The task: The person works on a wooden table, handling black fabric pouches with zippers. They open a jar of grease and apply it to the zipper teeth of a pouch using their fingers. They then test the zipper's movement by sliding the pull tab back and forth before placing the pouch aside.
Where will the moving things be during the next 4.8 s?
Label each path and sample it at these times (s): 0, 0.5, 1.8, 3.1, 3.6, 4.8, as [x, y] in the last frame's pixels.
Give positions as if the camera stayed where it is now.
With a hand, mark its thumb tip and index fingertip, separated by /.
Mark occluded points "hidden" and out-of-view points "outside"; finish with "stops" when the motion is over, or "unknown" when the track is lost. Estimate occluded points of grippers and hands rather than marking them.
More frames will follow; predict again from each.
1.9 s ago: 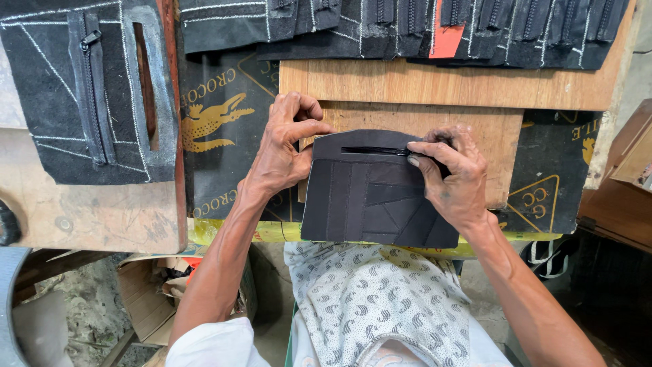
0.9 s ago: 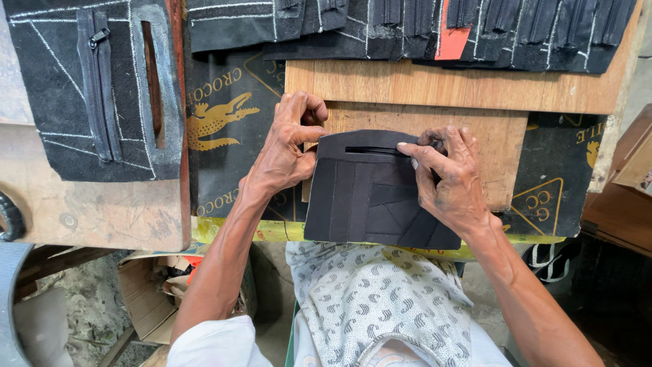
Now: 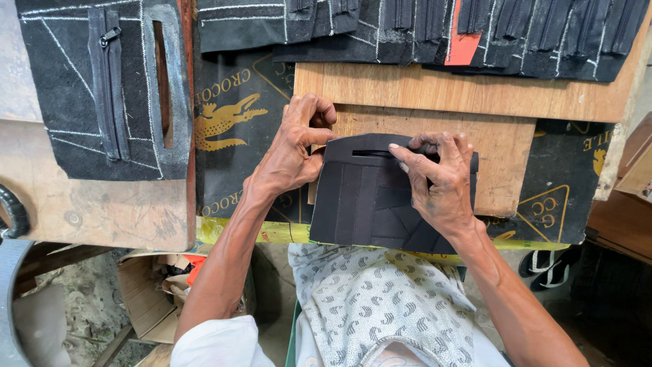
black leather pouch panel with fitted zipper: [389, 194] [389, 194] [386, 194] [384, 193] [385, 193] [403, 185]
left hand: [327, 154]/[339, 144] [334, 153]/[336, 142] [332, 148]/[324, 137] [330, 136]/[319, 136] [333, 137]/[319, 135] [390, 151]/[402, 141]
right hand: [407, 164]/[392, 150] [391, 165]/[387, 147] [379, 164]/[374, 151] [362, 159]/[362, 147] [357, 157]/[356, 143] [427, 152]/[426, 141]

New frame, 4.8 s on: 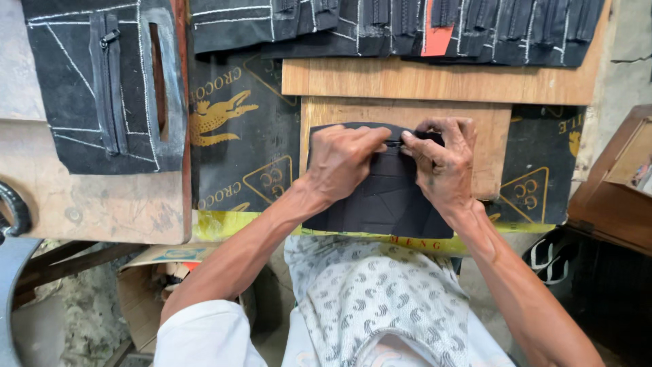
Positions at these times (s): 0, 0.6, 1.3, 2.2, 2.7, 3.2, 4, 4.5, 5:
black leather pouch panel with fitted zipper: [385, 183] [389, 188] [386, 185] [383, 98] [387, 102] [384, 105] [384, 96] stops
left hand: [371, 152]/[380, 142] [388, 157]/[401, 141] [337, 146]/[330, 127] [400, 152]/[408, 125] [407, 167]/[417, 133] [406, 159]/[404, 146] [357, 150]/[356, 146] [325, 146]/[320, 141] [324, 145]/[320, 144]
right hand: [406, 153]/[403, 142] [432, 161]/[430, 145] [443, 155]/[453, 119] [412, 152]/[412, 140] [416, 157]/[417, 149] [416, 159]/[417, 147] [375, 155]/[376, 148] [365, 154]/[365, 146] [350, 155]/[348, 144]

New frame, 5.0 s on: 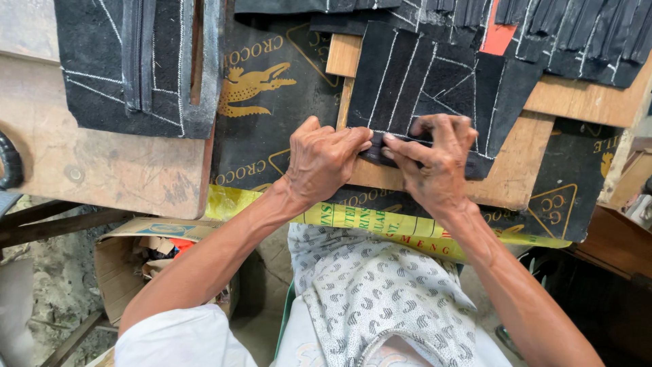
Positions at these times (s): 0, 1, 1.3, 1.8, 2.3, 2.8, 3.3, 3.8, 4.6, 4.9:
black leather pouch panel with fitted zipper: [438, 100] [442, 102] [447, 98] [436, 102] [438, 96] [431, 105] [432, 105] [435, 110] [445, 147] [217, 121]
left hand: [368, 142]/[364, 140] [439, 166]/[451, 147] [388, 143]/[393, 136] [369, 87]/[355, 54] [379, 95]/[383, 51] [366, 101]/[373, 70] [375, 99]/[377, 75] [359, 108]/[360, 76] [314, 247]/[348, 261] [84, 266]/[88, 196]
right hand: [389, 154]/[390, 143] [471, 165]/[478, 152] [485, 164]/[493, 155] [479, 170]/[485, 163] [483, 153]/[491, 142] [489, 160]/[505, 143] [502, 155]/[509, 144] [535, 141]/[547, 123] [484, 117]/[484, 102] [324, 132]/[298, 96]

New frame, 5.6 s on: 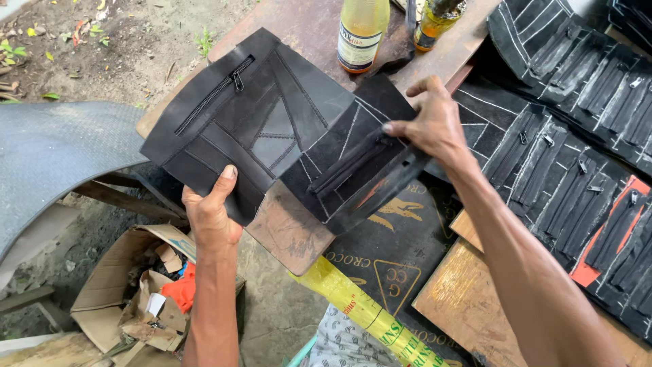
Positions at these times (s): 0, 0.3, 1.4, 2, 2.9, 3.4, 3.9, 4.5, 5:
black leather pouch panel with fitted zipper: [250, 122] [297, 121] [347, 124] stops
black slotted leather panel with white stitching: [362, 158] [509, 245] [533, 316] [461, 110] [501, 137] stops
dark grey zipper: [354, 163] [500, 259] [528, 325] [467, 124] [490, 163] [517, 129] [502, 141] stops
black slotted patchwork leather panel: outside outside outside outside outside outside outside [639, 288] [639, 288]
black zipper: outside outside outside outside outside outside outside [646, 334] [634, 333]
left hand: [231, 171]/[218, 153] [275, 157]/[257, 135] [508, 317]/[507, 298] [457, 135]/[443, 127] [487, 170]/[469, 140] [506, 148]/[505, 137] [508, 162]/[508, 169] [554, 235]/[554, 230] [556, 287]/[559, 279]
right hand: [388, 129]/[414, 95] [533, 258]/[551, 223] [589, 354]/[612, 348] outside outside outside outside outside outside

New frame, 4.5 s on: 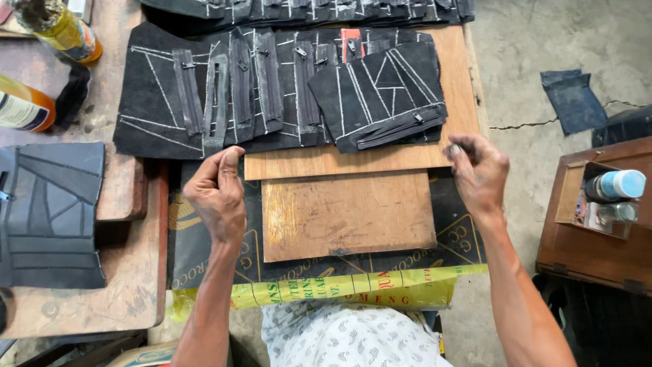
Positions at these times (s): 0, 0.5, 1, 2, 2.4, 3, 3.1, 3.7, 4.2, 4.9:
black slotted patchwork leather panel: [381, 97] [381, 97] [381, 97] [381, 97] [381, 97] [381, 97] [381, 97] [376, 106] [398, 90] [343, 275]
black zipper: [399, 129] [393, 136] [373, 180] [346, 218] [354, 203] [344, 208] [332, 209] [336, 217] stops
left hand: [236, 151]/[240, 144] [281, 179]/[285, 168] [369, 197]/[363, 170] [332, 217]/[331, 222] [342, 198]/[340, 208] [336, 195]/[330, 204] [323, 188]/[319, 194] [356, 160]/[349, 155] [365, 103]/[366, 100] [290, 255]/[278, 237]
right hand: [448, 145]/[448, 135] [429, 128]/[434, 120] [399, 186]/[414, 152] [360, 209]/[366, 179] [383, 193]/[383, 172] [356, 204]/[351, 184] [356, 205]/[352, 184] [421, 194]/[429, 206] [466, 190]/[471, 179] [395, 250]/[398, 230]

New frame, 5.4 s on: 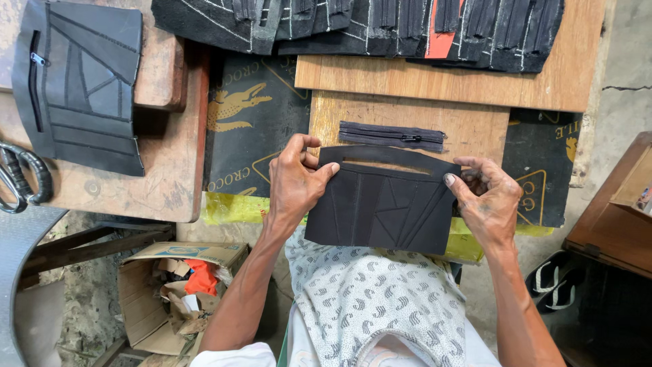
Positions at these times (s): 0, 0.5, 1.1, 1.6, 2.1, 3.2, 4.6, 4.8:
black slotted patchwork leather panel: [382, 200] [386, 200] [393, 196] [404, 165] [397, 157] [397, 159] [397, 153] [394, 154]
left hand: [335, 164]/[320, 143] [337, 165]/[321, 143] [340, 167]/[326, 150] [349, 172]/[340, 162] [351, 156]/[351, 143] [347, 157]/[350, 146] [337, 144]/[342, 133] [332, 141]/[340, 132]
right hand: [448, 177]/[457, 162] [449, 178]/[456, 164] [448, 178]/[457, 164] [461, 170]/[464, 155] [448, 151]/[455, 142] [445, 152]/[452, 141] [435, 157]/[436, 146] [436, 155]/[435, 147]

